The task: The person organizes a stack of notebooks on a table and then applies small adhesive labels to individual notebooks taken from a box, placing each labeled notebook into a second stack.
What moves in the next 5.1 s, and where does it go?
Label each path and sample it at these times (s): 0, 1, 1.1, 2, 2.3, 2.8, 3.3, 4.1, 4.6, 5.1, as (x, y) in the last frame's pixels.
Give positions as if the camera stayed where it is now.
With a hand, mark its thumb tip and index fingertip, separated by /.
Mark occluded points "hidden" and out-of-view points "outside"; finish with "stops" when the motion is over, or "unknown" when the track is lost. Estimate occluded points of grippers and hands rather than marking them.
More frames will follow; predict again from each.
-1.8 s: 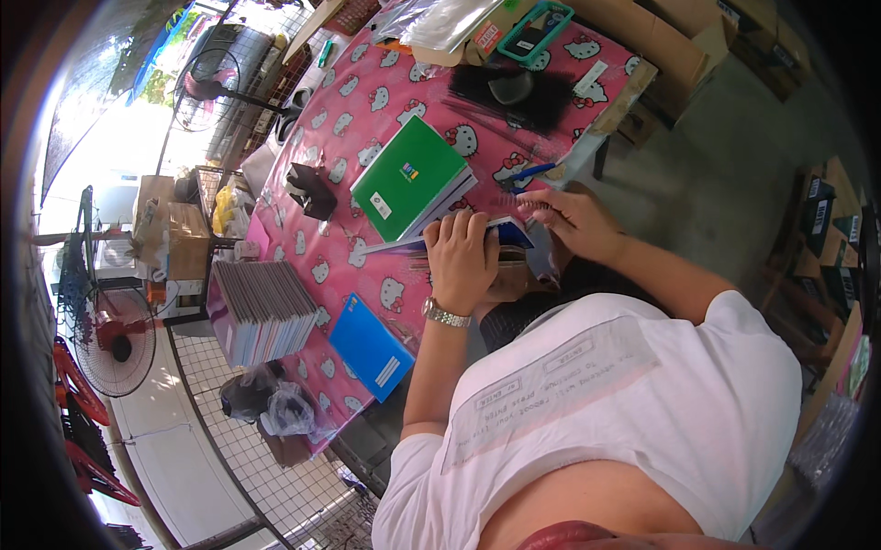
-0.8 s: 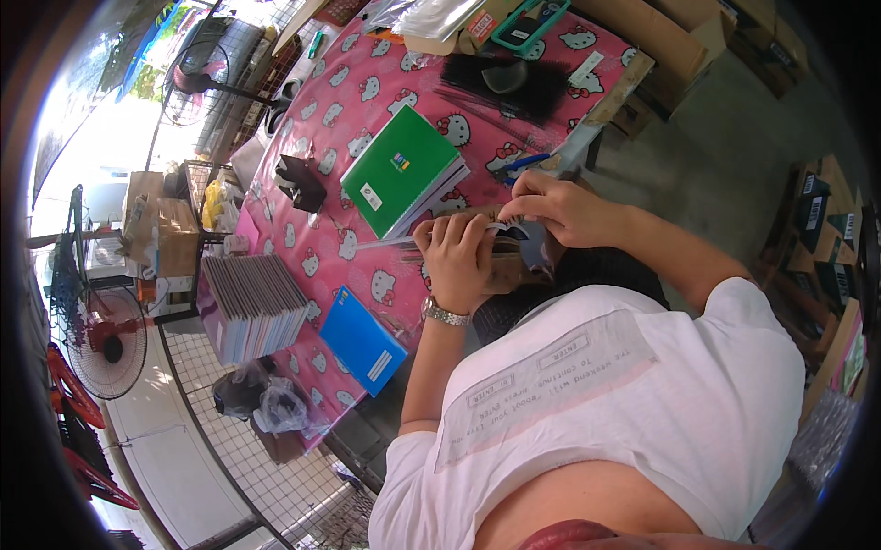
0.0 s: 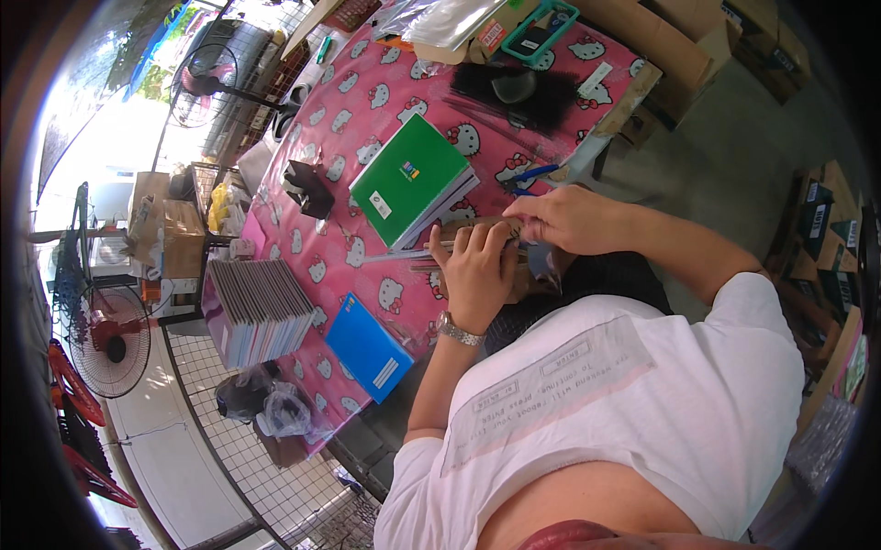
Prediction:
curved gray rubbing pad: (513, 87) (505, 228) (508, 222) (500, 230) (484, 231) (462, 236) (449, 231) (436, 230) (414, 231) (398, 238)
black spiral coil: (530, 230) (515, 244) (520, 246) (524, 244) (527, 242) (525, 245) (531, 237) (520, 228) (509, 226) (494, 232)
left hand: (508, 245)/(503, 227) (498, 257)/(479, 244) (499, 255)/(479, 244) (501, 256)/(478, 240) (495, 256)/(471, 241) (466, 258)/(447, 246) (468, 257)/(444, 242) (455, 254)/(434, 244) (444, 255)/(418, 242) (416, 260)/(401, 248)
right hand: (529, 229)/(517, 215) (539, 245)/(494, 243) (538, 242)/(495, 244) (531, 240)/(492, 242) (519, 241)/(481, 240) (496, 248)/(456, 246) (490, 248)/(448, 245) (477, 241)/(436, 239) (458, 244)/(416, 246) (438, 239)/(401, 243)

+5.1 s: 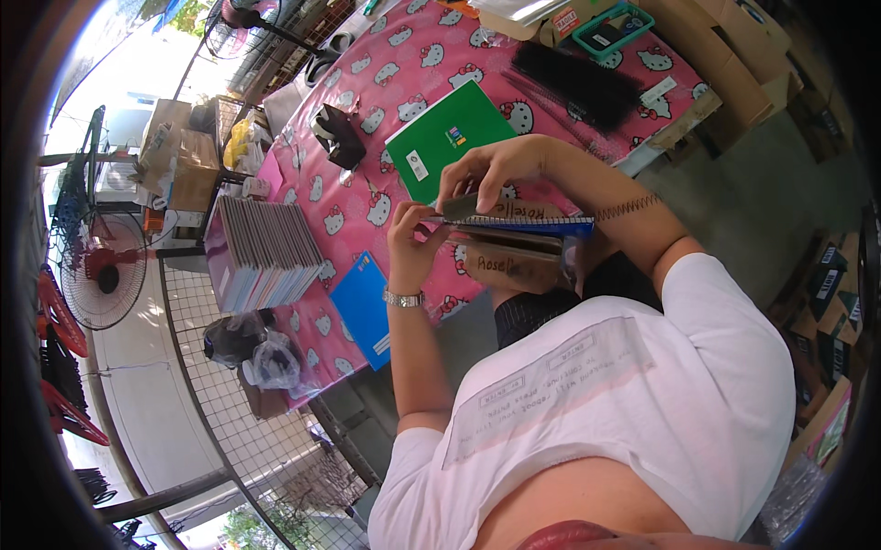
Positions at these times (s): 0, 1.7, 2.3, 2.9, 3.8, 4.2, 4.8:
dark blue notebook: (507, 225) (511, 214) (529, 198) (470, 216) (357, 305) (368, 303) (363, 308)
blue-handled pliers: hidden (573, 171) (451, 234) (470, 256) (565, 186) stops
curved gray rubbing pad: (460, 206) (597, 83) stops
black spiral coil: (548, 220) (521, 198) (514, 170) (466, 195) hidden hidden hidden
left hand: (452, 231)/(438, 215) (426, 204)/(428, 198) (432, 205)/(427, 197) (372, 235)/(365, 233) (405, 207)/(399, 197) (373, 307)/(357, 317) (376, 329)/(360, 346)
right hand: (491, 215)/(446, 210) (576, 192)/(569, 162) (453, 251)/(451, 206) (469, 269)/(456, 229) (559, 129)/(560, 116) (580, 107)/(571, 92) (579, 107)/(566, 85)

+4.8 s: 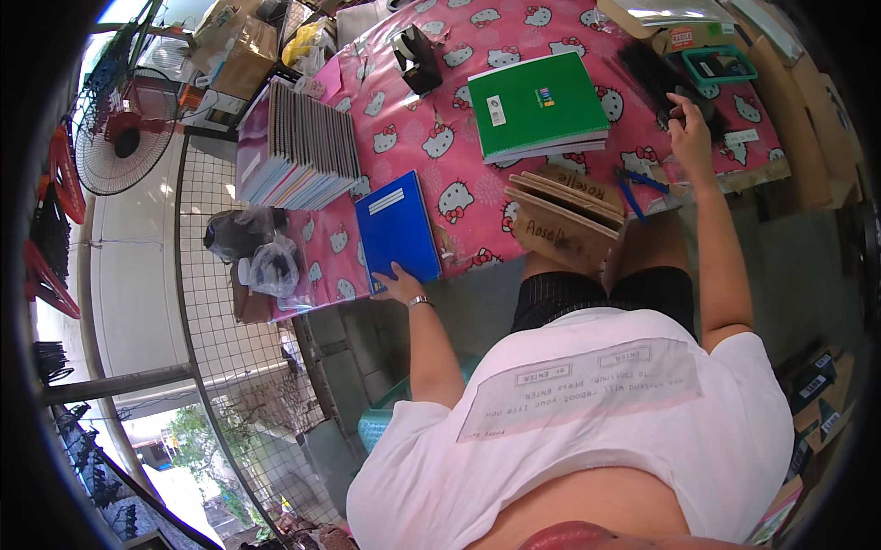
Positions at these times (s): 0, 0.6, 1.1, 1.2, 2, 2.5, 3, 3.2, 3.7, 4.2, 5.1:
dark blue notebook: (396, 231) (406, 229) (387, 245) (380, 247) (501, 281) stops
green notebook: (537, 102) (537, 102) (537, 102) (537, 102) (537, 102) (540, 96) (563, 96) (580, 166) (575, 186) stops
black spiral coil: hidden hidden hidden hidden hidden (687, 127) (692, 151) (692, 167) (677, 188) (658, 214) (641, 218)
left hand: (391, 260)/(369, 273) (390, 261)/(364, 269) (368, 285)/(364, 283) (364, 289)/(361, 284) (353, 287)/(344, 288) (546, 146)/(548, 122) (515, 92)/(529, 75) (543, 136)/(563, 120) (604, 201)/(604, 183) (619, 208)/(619, 194) (616, 209)/(620, 192)
right hand: (673, 118)/(668, 94) (687, 123)/(683, 97) (692, 118)/(689, 91) (694, 117)/(690, 91) (680, 115)/(674, 89) (679, 115)/(676, 100) (695, 131)/(689, 118) (705, 146)/(694, 129) (614, 245)/(639, 195) (647, 208)/(639, 192) (632, 219)/(636, 192)

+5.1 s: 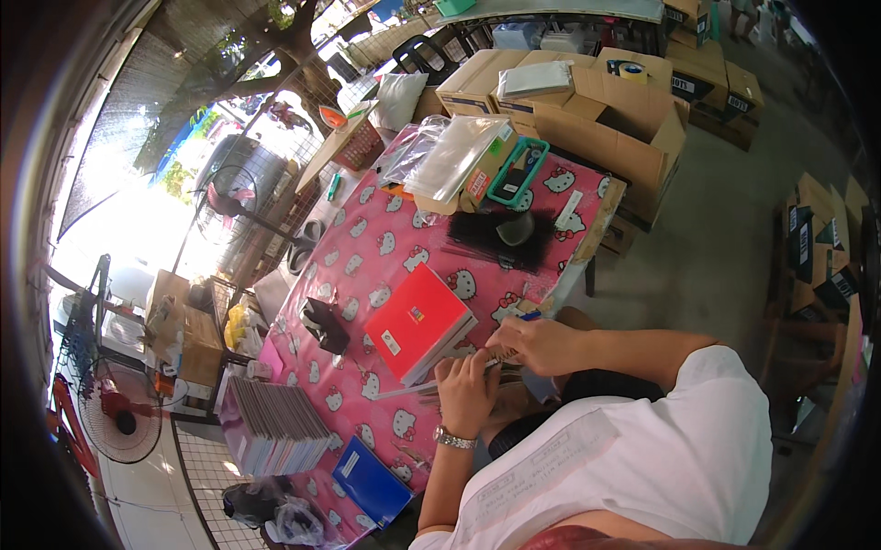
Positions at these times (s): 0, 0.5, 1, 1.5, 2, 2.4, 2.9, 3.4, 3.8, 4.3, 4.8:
curved gray rubbing pad: (515, 230) (515, 230) (521, 230) (489, 362) (476, 364) (471, 366) (468, 366) (448, 376) (442, 380) (434, 373) (458, 364)
left hand: (493, 367)/(486, 355) (493, 373)/(488, 366) (492, 382)/(489, 372) (488, 380)/(474, 378) (482, 383)/(466, 379) (481, 380)/(460, 374) (478, 383)/(453, 376) (462, 385)/(438, 378) (464, 385)/(435, 380) (445, 389)/(424, 384) (461, 387)/(440, 380)
right hand: (505, 367)/(497, 347) (481, 281)/(487, 265) (491, 261)/(489, 244) (501, 368)/(485, 372) (491, 370)/(474, 373) (480, 367)/(466, 372) (474, 370)/(464, 370) (462, 378)/(446, 380) (455, 379)/(441, 381) (452, 378)/(436, 374) (472, 368)/(451, 377)

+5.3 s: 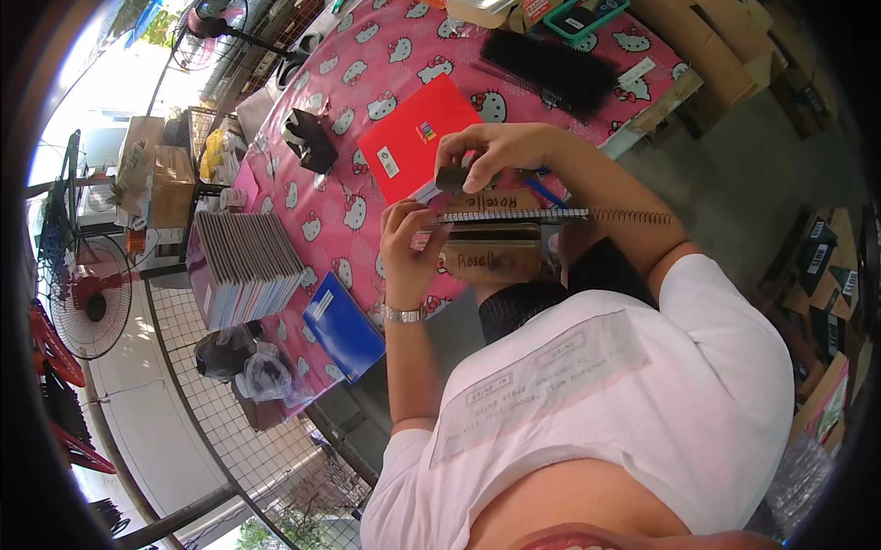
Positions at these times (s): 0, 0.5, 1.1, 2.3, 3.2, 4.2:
green notebook: (498, 217) (498, 224) (498, 228) (495, 201) (515, 209) (462, 221)
blue-handled pliers: (544, 190) (544, 190) (544, 190) (609, 115) (428, 248) (452, 269)
curved gray rubbing pad: (452, 179) (453, 211) (446, 211) (560, 68) stops
black spiral coil: (555, 214) (542, 224) (530, 229) (497, 161) (509, 176) (502, 191)
left hand: (444, 229)/(433, 216) (436, 234)/(425, 216) (425, 235)/(418, 220) (413, 203)/(410, 194) (412, 215)/(406, 197) (384, 237)/(374, 227)
right hand: (476, 195)/(450, 188) (478, 213)/(446, 215) (461, 218)/(430, 222) (604, 131)/(607, 102) (445, 267)/(432, 219) (450, 265)/(430, 227)

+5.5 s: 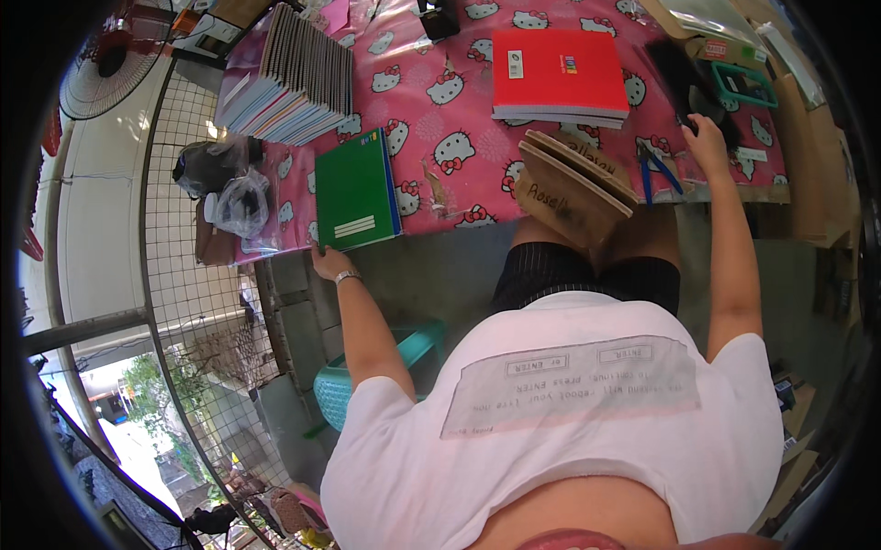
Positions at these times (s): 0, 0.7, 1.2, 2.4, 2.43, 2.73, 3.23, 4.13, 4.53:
green notebook: (354, 191) (447, 192) stops
red notebook: (559, 70) (559, 70) (563, 68) (622, 140) (624, 139) (615, 154) (598, 152) stops
black spiral coil: hidden hidden (735, 142) (710, 195) (707, 197) (658, 204) (677, 199) (661, 194) (662, 196)
left hand: (326, 245)/(314, 240) (330, 233)/(325, 229) (570, 109)/(572, 93) (567, 88)/(609, 86) (570, 88)/(612, 87) (581, 123)/(612, 121) (628, 178)/(632, 163) (628, 180)/(631, 166) (629, 179)/(626, 168)
right hand: (684, 126)/(690, 115) (698, 118)/(703, 112) (728, 125)/(727, 115) (706, 196)/(698, 176) (702, 199)/(694, 176) (660, 210)/(651, 187) (677, 204)/(671, 174) (667, 210)/(664, 191) (662, 205)/(661, 191)

